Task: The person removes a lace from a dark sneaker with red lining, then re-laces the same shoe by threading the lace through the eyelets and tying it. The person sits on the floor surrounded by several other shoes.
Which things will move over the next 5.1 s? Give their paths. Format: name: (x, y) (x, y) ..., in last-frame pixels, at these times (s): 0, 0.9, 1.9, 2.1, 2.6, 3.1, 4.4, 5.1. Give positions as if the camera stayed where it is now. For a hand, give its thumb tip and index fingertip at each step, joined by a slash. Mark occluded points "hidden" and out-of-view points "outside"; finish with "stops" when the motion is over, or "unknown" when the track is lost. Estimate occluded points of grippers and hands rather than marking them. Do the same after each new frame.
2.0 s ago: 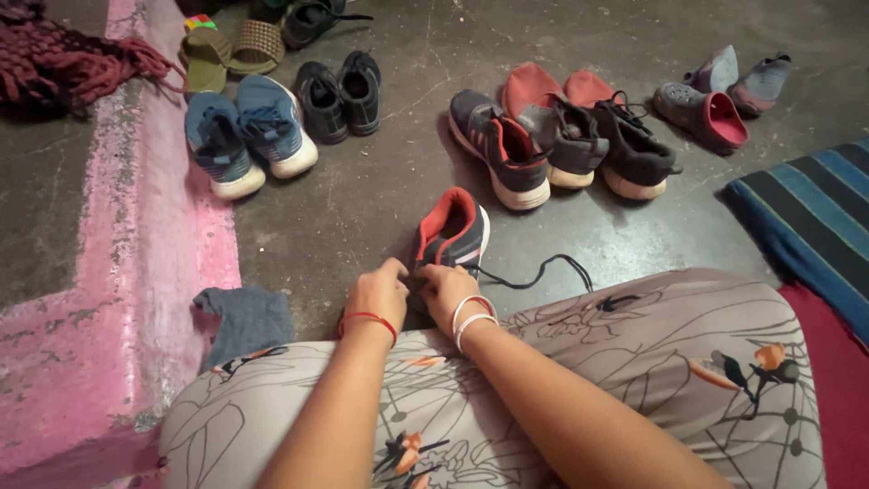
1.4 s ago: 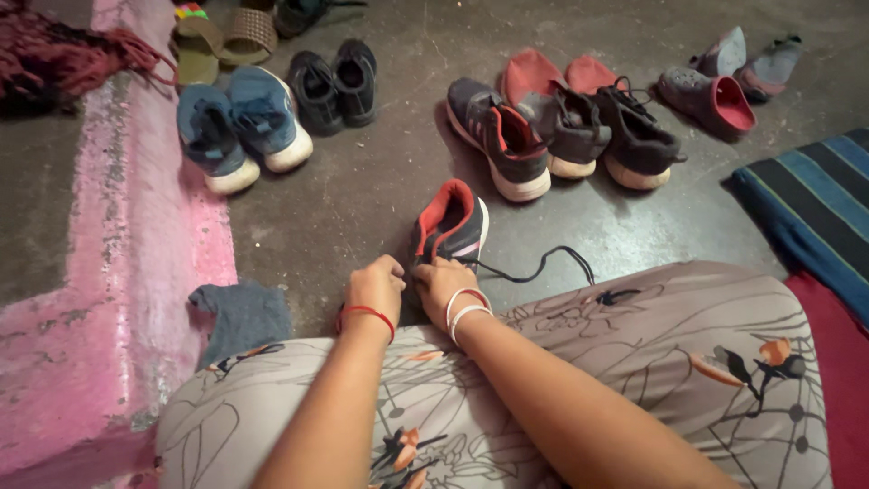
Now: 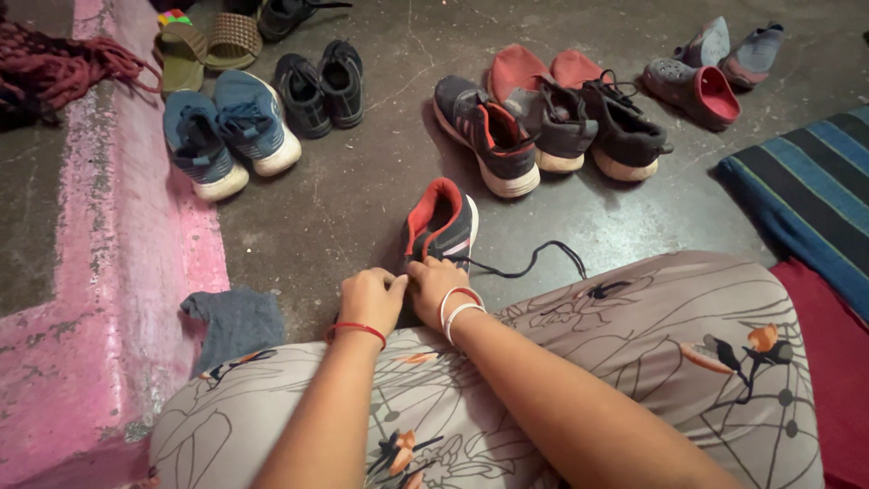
black shoelace: (513, 274) (509, 275) (514, 278) (514, 277) (463, 239) (465, 233) (491, 241) (475, 254)
left hand: (403, 279)/(395, 282) (389, 274)/(379, 271) (397, 278)/(388, 276) (397, 275)/(388, 276) (394, 269)/(384, 269) (353, 235)/(349, 223) (438, 309)/(375, 248) (432, 304)/(365, 239)
right hand: (411, 286)/(411, 275) (403, 285)/(407, 278) (403, 287)/(411, 283) (409, 285)/(412, 282) (545, 173)/(548, 176) (542, 179)/(534, 180) (669, 114)/(651, 118) (488, 225)/(490, 205)

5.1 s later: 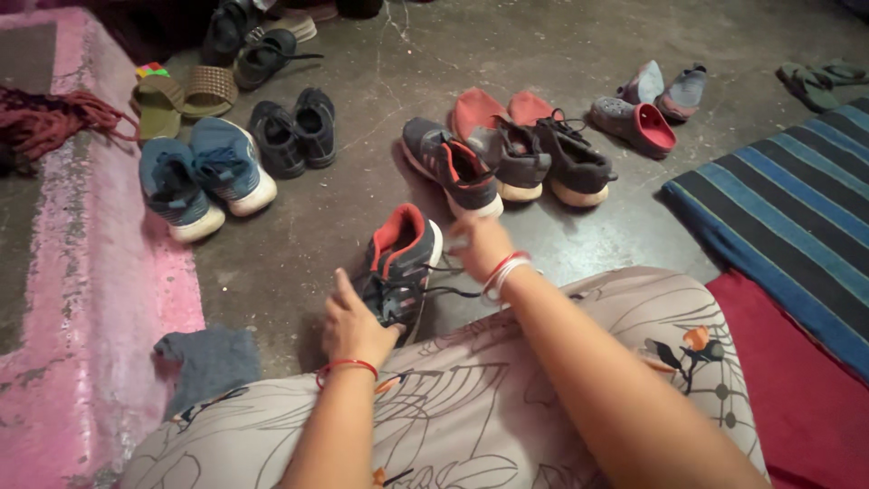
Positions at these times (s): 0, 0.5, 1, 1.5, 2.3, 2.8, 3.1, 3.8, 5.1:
dark sneaker with red lining: (401, 272) (395, 272) (389, 274) (390, 274) (386, 276) (390, 262) (385, 261) (351, 256) (338, 299)
black shoelace: (441, 280) (451, 268) (419, 276) (447, 289) (446, 291) (441, 284) (447, 289) (386, 261) (350, 269)
left hand: (401, 330)/(333, 272) (425, 344)/(345, 274) (419, 333)/(335, 280) (415, 338)/(323, 291) (371, 315)/(358, 280) (389, 279)/(387, 269) (388, 280)/(384, 280) (329, 243)/(343, 257) (195, 184)/(228, 191)
right hand: (451, 252)/(452, 233) (422, 307)/(426, 295) (436, 256)/(438, 270) (468, 231)/(465, 233) (485, 261)/(502, 252) (401, 312)/(410, 297) (372, 344)/(403, 277) (348, 341)/(387, 249) (423, 152)/(443, 170)

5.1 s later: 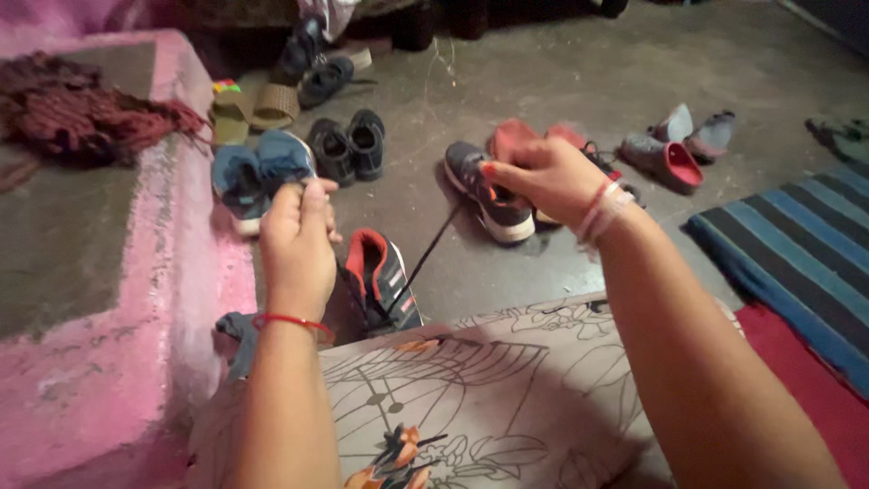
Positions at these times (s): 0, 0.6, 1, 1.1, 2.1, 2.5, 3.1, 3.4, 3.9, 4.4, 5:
dark sneaker with red lining: (380, 285) (380, 285) (380, 285) (380, 285) (395, 293) (385, 297) (415, 257) (403, 248) (391, 268) (397, 281) (421, 291)
black shoelace: (421, 265) (381, 246) (383, 225) (377, 206) (410, 261) (405, 266) (381, 283) (366, 278) (350, 272) (345, 272) (343, 262)
left hand: (315, 185)/(335, 194) (348, 114)/(364, 128) (334, 85)/(351, 107) (321, 76)/(339, 93) (412, 332)/(394, 313) (422, 327)/(407, 338) (405, 296)/(403, 310) (395, 281)/(383, 295) (362, 276)/(356, 282) (334, 262)/(339, 264) (275, 146)/(300, 153)
right hand: (489, 173)/(502, 190) (356, 103)/(363, 120) outside outside (416, 368)/(435, 305) (406, 355)/(423, 295) (406, 322)/(454, 252) (400, 323)/(449, 242) (399, 342)/(433, 253) (397, 355)/(437, 271) (421, 340)/(427, 305)

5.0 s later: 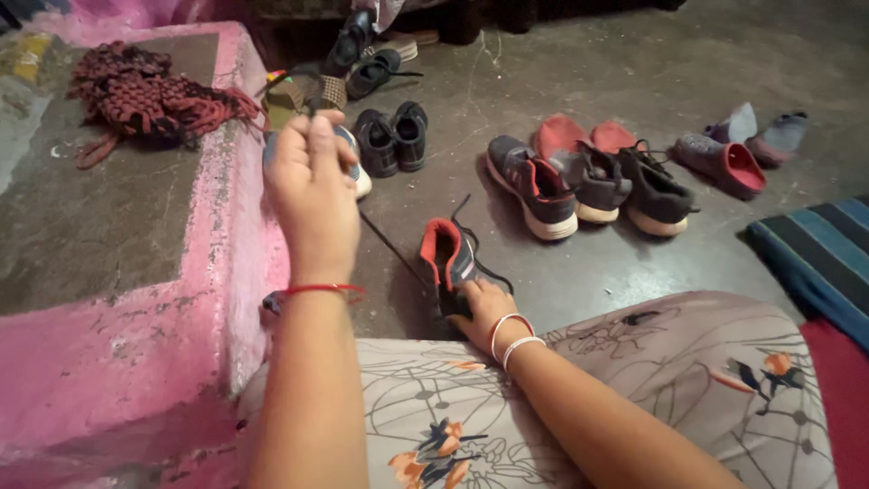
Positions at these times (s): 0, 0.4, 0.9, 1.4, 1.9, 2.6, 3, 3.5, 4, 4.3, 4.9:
dark sneaker with red lining: (451, 272) (453, 280) (451, 273) (443, 273) (436, 271) (443, 267) (447, 272) (447, 269) (439, 231) (440, 206) (430, 211)
black shoelace: (383, 239) (378, 261) (418, 240) (362, 303) (421, 273) (448, 278) (451, 301) (453, 300) (457, 266) (454, 254) (454, 257)
left hand: (322, 121)/(345, 128) (294, 126)/(313, 134) (390, 232)/(388, 224) (205, 234)/(227, 248) (416, 275)/(413, 275) (446, 288)/(447, 273) (446, 299)/(446, 297) (442, 298)/(441, 299) (454, 269)/(454, 264) (456, 257)/(456, 250) (450, 260)/(452, 252)
right hand: (450, 320)/(457, 286) (502, 319)/(519, 316) (481, 295)/(482, 290) (444, 304)/(470, 261) (452, 280)/(454, 234) (453, 281)/(456, 270) (459, 310)/(484, 271) (456, 307)/(488, 278) (463, 274)/(485, 239) (468, 263)/(490, 225) (457, 270)/(471, 219)

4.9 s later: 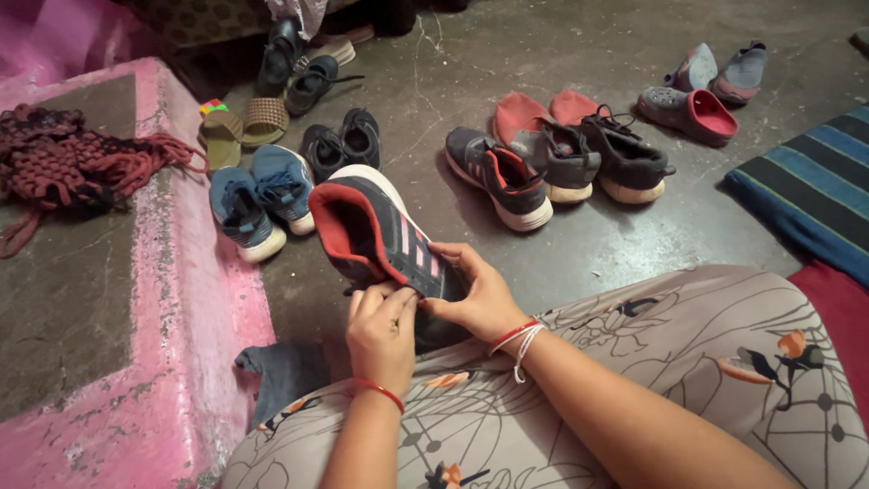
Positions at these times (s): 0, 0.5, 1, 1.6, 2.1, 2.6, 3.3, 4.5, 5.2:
dark sneaker with red lining: (383, 247) (394, 248) (393, 250) (462, 270) (468, 281) (461, 291) (460, 277) stops
black shoelace: (417, 295) (414, 289) (425, 289) (363, 404) (384, 412) (382, 304) (498, 293) (531, 304) (468, 307)
left hand: (414, 299)/(413, 290) (418, 297)/(414, 277) (423, 298)/(426, 283) outside/(79, 460) (167, 341)/(184, 334) (106, 292)/(119, 285) (478, 291)/(492, 269) (423, 299)/(421, 297) (435, 321)/(427, 315)
right hand: (425, 307)/(430, 246) (426, 303)/(439, 247) (423, 307)/(433, 249) (468, 288)/(491, 254) (465, 321)/(505, 284) (458, 350)/(469, 346) (506, 273)/(475, 230) (460, 293)/(450, 277) (452, 324)/(444, 319)

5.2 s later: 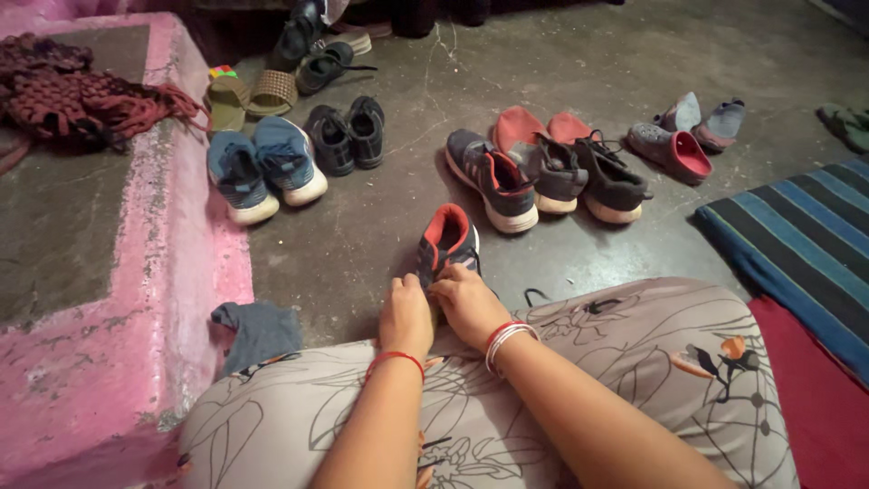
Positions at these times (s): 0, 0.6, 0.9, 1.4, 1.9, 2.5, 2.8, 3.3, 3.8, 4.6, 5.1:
black shoelace: (455, 283) (483, 273) (485, 279) (486, 278) (487, 280) (488, 282) (487, 280) (490, 280) (492, 285) (359, 299) (438, 293)
left hand: (420, 293)/(413, 287) (411, 288)/(408, 281) (402, 289)/(398, 280) (404, 291)/(402, 279) (410, 290)/(406, 283) (407, 290)/(404, 289) (408, 290)/(405, 289) (408, 289)/(405, 285) (405, 280)/(402, 285) (135, 309)/(128, 303) (424, 301)/(414, 292)
right hand: (438, 294)/(431, 288) (435, 285)/(432, 284) (426, 282)/(424, 280) (427, 284)/(426, 282) (426, 284)/(425, 287) (430, 285)/(426, 285) (429, 283)/(427, 284) (425, 282)/(425, 285) (428, 287)/(429, 275) (430, 325)/(471, 260) (440, 329)/(472, 267)

